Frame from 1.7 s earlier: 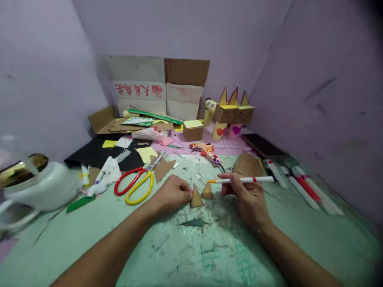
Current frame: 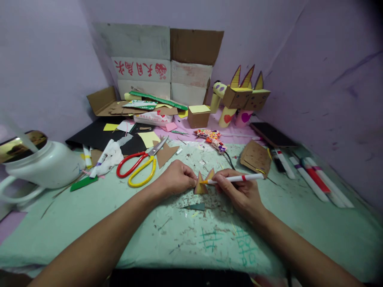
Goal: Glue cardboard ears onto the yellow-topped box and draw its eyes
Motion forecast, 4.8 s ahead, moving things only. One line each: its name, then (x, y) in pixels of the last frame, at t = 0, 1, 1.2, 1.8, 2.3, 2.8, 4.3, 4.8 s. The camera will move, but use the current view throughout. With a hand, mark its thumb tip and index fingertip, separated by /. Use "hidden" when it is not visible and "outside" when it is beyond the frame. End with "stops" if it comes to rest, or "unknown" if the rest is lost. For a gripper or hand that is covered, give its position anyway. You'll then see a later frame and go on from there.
white marker with yellow tip: (233, 179) (241, 164) (226, 173) (224, 172) (223, 173) (222, 171) (262, 162) (249, 168)
triangular cardboard ear: (200, 186) (200, 186) (200, 186) (200, 186) (201, 179) (196, 179) stops
yellow-topped cardboard box: (199, 116) (199, 116) (199, 116) (199, 116) (199, 116) (199, 116) (204, 147) (205, 148)
left hand: (195, 185)/(198, 188) (193, 178)/(193, 181) (192, 176)/(193, 180) (194, 174)/(194, 177) (197, 175)/(196, 179) (192, 171)/(191, 180) (202, 157)/(201, 134) (188, 169)/(188, 176)
right hand: (216, 177)/(213, 184) (224, 177)/(227, 152) (211, 195)/(214, 165) (214, 187)/(211, 163) (211, 188)/(209, 164) (213, 185)/(211, 163) (243, 160)/(249, 152) (237, 167)/(237, 155)

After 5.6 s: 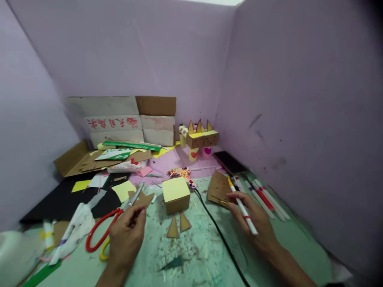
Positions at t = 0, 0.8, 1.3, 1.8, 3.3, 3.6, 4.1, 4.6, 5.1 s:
white marker with yellow tip: (243, 207) (224, 203) (210, 199) (204, 211) (195, 221) (195, 218) (254, 196) (242, 190) (242, 190)
small white marker cap: (154, 199) (154, 199) (159, 200) (164, 218) (173, 229) (169, 216) hidden hidden hidden
left hand: (146, 210)/(147, 208) (131, 206)/(134, 204) (154, 205)/(155, 206) (163, 221)/(164, 224) (171, 230)/(173, 236) (161, 214)/(163, 209) (139, 198)/(139, 197) (159, 217)/(159, 222) (174, 235)/(172, 228)

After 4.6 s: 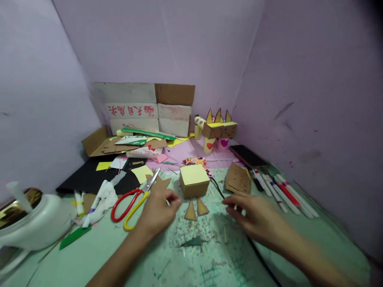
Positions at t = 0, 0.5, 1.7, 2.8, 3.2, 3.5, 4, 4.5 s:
triangular cardboard ear: (190, 212) (192, 212) (196, 216) (198, 211) (198, 209) (198, 209) (199, 211) (194, 213)
triangular cardboard ear: (202, 208) (202, 208) (198, 207) (199, 207) (199, 206) (200, 208) (200, 209) (217, 186)
left hand: (179, 199)/(179, 204) (193, 217)/(189, 211) (189, 210)/(193, 213) (194, 214)/(192, 217) (194, 213)/(192, 216) (194, 213)/(192, 216) (196, 215)/(193, 218) (195, 212)/(190, 217)
right hand: (231, 205)/(224, 203) (208, 218)/(207, 208) (207, 217)/(204, 219) (208, 218)/(204, 217) (203, 213)/(203, 213) (204, 214)/(204, 214) (208, 214)/(204, 215) (222, 190)/(222, 192)

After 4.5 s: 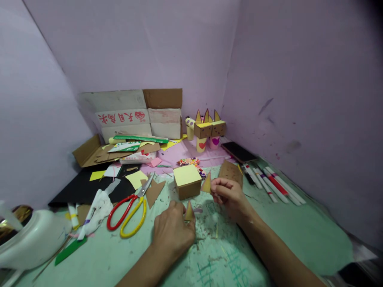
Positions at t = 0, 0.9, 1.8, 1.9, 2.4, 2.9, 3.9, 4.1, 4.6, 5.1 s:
triangular cardboard ear: (189, 213) (175, 168) (178, 169) (178, 169) (178, 170) (176, 171) (179, 180) (178, 180) (181, 179) (178, 175)
triangular cardboard ear: (206, 184) (198, 157) (191, 166) (191, 166) (190, 168) (192, 171) (192, 176) (192, 177) (188, 176) (190, 172)
left hand: (190, 212)/(186, 217) (172, 177)/(170, 177) (172, 176)/(174, 174) (172, 176)/(174, 175) (173, 177)/(174, 177) (171, 180)/(171, 180) (172, 188)/(172, 188) (172, 187)/(172, 187) (181, 186)/(176, 188) (177, 181)/(172, 181)
right hand: (212, 188)/(213, 190) (201, 158)/(202, 161) (197, 167)/(195, 169) (197, 167)/(195, 169) (196, 170)/(197, 172) (196, 171)/(198, 176) (197, 176)/(198, 180) (197, 177)/(198, 180) (193, 178)/(195, 181) (194, 172)/(195, 176)

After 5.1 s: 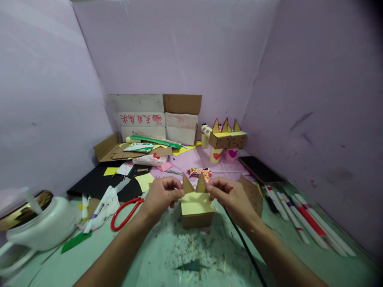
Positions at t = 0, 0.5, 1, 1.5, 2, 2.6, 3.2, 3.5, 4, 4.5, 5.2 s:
triangular cardboard ear: (187, 187) (186, 189) (186, 190) (171, 192) (170, 200) (170, 200) (170, 200) (170, 200) (170, 200) (170, 200) hidden
triangular cardboard ear: (201, 186) (201, 189) (201, 189) (214, 176) (210, 181) (193, 198) (179, 183) (170, 177) (176, 179) (179, 157) (190, 182)
floral hot glue gun: (200, 172) (200, 172) (200, 172) (200, 172) (200, 172) (200, 172) (199, 173) (195, 161) (232, 165) (239, 161) (235, 183)
left hand: (185, 193)/(180, 192) (184, 196)/(181, 194) (182, 197)/(180, 196) (167, 197)/(167, 199) (153, 184)/(152, 186) (187, 202)/(187, 208) (177, 190)/(176, 194) (170, 186)/(169, 188) (174, 188)/(172, 190) (180, 165)/(176, 166) (186, 188)/(184, 190)
right hand: (206, 186)/(206, 191) (207, 190)/(208, 194) (209, 191)/(207, 193) (218, 181)/(218, 183) (213, 186)/(215, 188) (202, 199)/(202, 203) (202, 174)/(204, 174) (198, 171)/(202, 169) (228, 186)/(235, 187) (235, 179)/(236, 180) (239, 197)/(232, 190)

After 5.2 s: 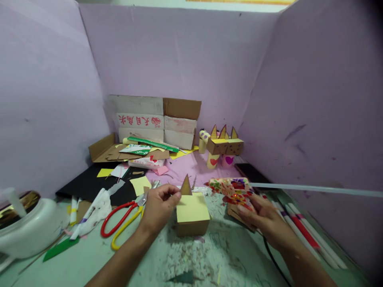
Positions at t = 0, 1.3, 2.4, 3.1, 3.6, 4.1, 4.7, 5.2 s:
triangular cardboard ear: (186, 187) (184, 190) (184, 189) (184, 189) (201, 192) stops
floral hot glue gun: (232, 191) (218, 197) (227, 197) (234, 176) (222, 172) (212, 173) (216, 172) (220, 171)
left hand: (182, 194)/(180, 196) (180, 197)/(179, 200) (180, 196)/(180, 200) (179, 195)/(180, 197) (192, 196)/(195, 197) (193, 197)/(196, 197) (194, 194)/(195, 196) (196, 194)/(196, 196)
right hand: (235, 205)/(228, 197) (225, 209)/(226, 212) (236, 211)/(235, 213) (235, 191)/(230, 186) (213, 189)/(217, 180) (205, 192)/(209, 182) (209, 185)/(215, 181) (212, 185)/(218, 181)

